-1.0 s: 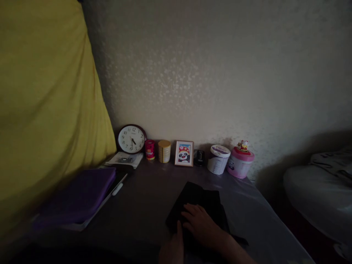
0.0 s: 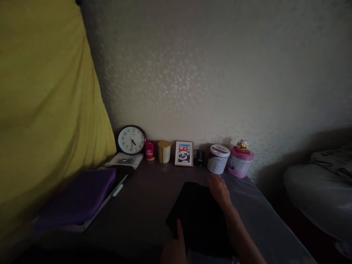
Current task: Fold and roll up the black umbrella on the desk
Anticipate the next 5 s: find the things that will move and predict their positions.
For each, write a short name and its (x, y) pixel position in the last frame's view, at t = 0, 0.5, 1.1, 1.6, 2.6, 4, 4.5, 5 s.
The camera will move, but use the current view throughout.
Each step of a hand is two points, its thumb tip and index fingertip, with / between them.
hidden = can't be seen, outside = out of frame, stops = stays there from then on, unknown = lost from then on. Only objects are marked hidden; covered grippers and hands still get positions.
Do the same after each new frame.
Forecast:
left hand: (185, 253)/(178, 221) (186, 246)/(178, 220) (186, 246)/(178, 222) (186, 246)/(179, 226) (185, 241)/(189, 224) (186, 246)/(182, 216) (184, 251)/(182, 217) (182, 252)/(183, 217)
right hand: (208, 181)/(208, 177) (214, 216)/(216, 210) (183, 203)/(184, 194) (178, 209)/(179, 200) (184, 213)/(178, 214) (219, 212)/(218, 211) (217, 210)/(217, 209) (218, 204)/(216, 205)

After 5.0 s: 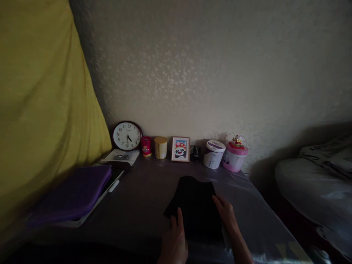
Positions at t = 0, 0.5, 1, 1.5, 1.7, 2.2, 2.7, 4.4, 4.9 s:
black folding umbrella: (194, 209) (191, 207) (191, 207) (191, 207) (191, 206) (193, 207) (193, 210) (209, 219) (209, 217)
left hand: (179, 241)/(180, 209) (176, 238)/(180, 213) (175, 236)/(179, 218) (178, 238)/(178, 217) (179, 238)/(179, 217) (177, 237)/(178, 218) (176, 241)/(178, 219) (190, 242)/(195, 224) (188, 239)/(189, 222)
right hand: (213, 196)/(211, 197) (186, 181)/(187, 179) (177, 184)/(179, 180) (178, 183)/(177, 181) (193, 189)/(189, 187) (178, 195)/(174, 191) (188, 186)/(180, 184) (201, 190)/(195, 190) (199, 193)/(195, 194)

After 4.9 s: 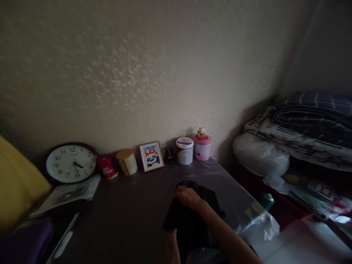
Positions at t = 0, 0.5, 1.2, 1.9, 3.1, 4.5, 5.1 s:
black folding umbrella: (193, 216) (194, 216) (194, 219) (195, 212) (197, 210) (195, 207) (194, 209)
left hand: (178, 252)/(176, 231) (186, 252)/(182, 224) unknown
right hand: (179, 196)/(176, 199) (179, 198)/(176, 199) (182, 189)/(180, 191) (219, 201)/(216, 202) (187, 192)/(187, 188) (196, 196)/(192, 189) (189, 189)/(185, 187)

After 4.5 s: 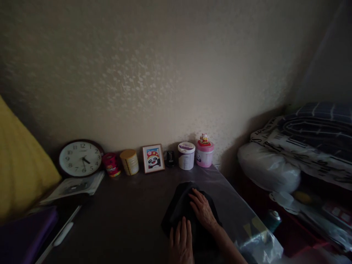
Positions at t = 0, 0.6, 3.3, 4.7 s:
right hand: (192, 203)/(188, 195) (186, 195)/(182, 193) (207, 224)/(201, 219) (171, 198)/(172, 193)

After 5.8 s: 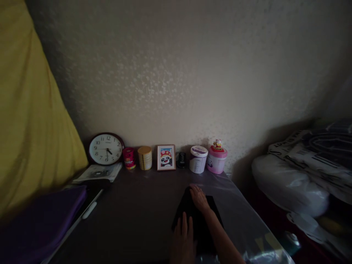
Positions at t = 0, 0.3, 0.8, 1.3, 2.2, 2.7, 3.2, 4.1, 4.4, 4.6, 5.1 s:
left hand: (192, 241)/(191, 219) (189, 241)/(191, 220) (189, 240)/(191, 219) (192, 244)/(189, 219) (192, 243)/(193, 229) (183, 252)/(183, 223) (192, 246)/(189, 224) (192, 244)/(189, 219) stops
right hand: (192, 191)/(189, 186) (187, 201)/(183, 203) (211, 195)/(211, 190) (214, 210)/(215, 208) (188, 193)/(189, 191) (186, 195)/(188, 192) (184, 197)/(182, 199) (187, 192)/(183, 192) (206, 191)/(204, 189) (217, 204)/(215, 203) (214, 215)/(213, 212)

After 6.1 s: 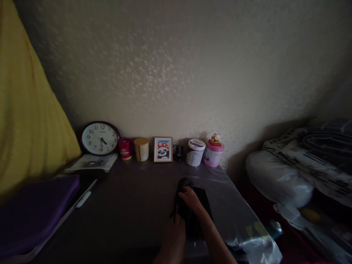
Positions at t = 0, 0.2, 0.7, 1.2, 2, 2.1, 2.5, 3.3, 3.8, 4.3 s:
left hand: (181, 234)/(184, 217) (179, 232)/(178, 216) (182, 221)/(187, 220) (185, 226)/(184, 214) (185, 225)/(183, 213) (185, 225)/(183, 214) (186, 226)/(184, 214) (183, 226)/(183, 214) stops
right hand: (181, 193)/(182, 189) (180, 191)/(179, 192) (178, 196)/(176, 200) (183, 203)/(178, 203) (189, 187)/(185, 183) (199, 186)/(196, 181) (209, 204)/(206, 203) (188, 191)/(188, 187) (183, 192)/(183, 188) (181, 193)/(182, 189)

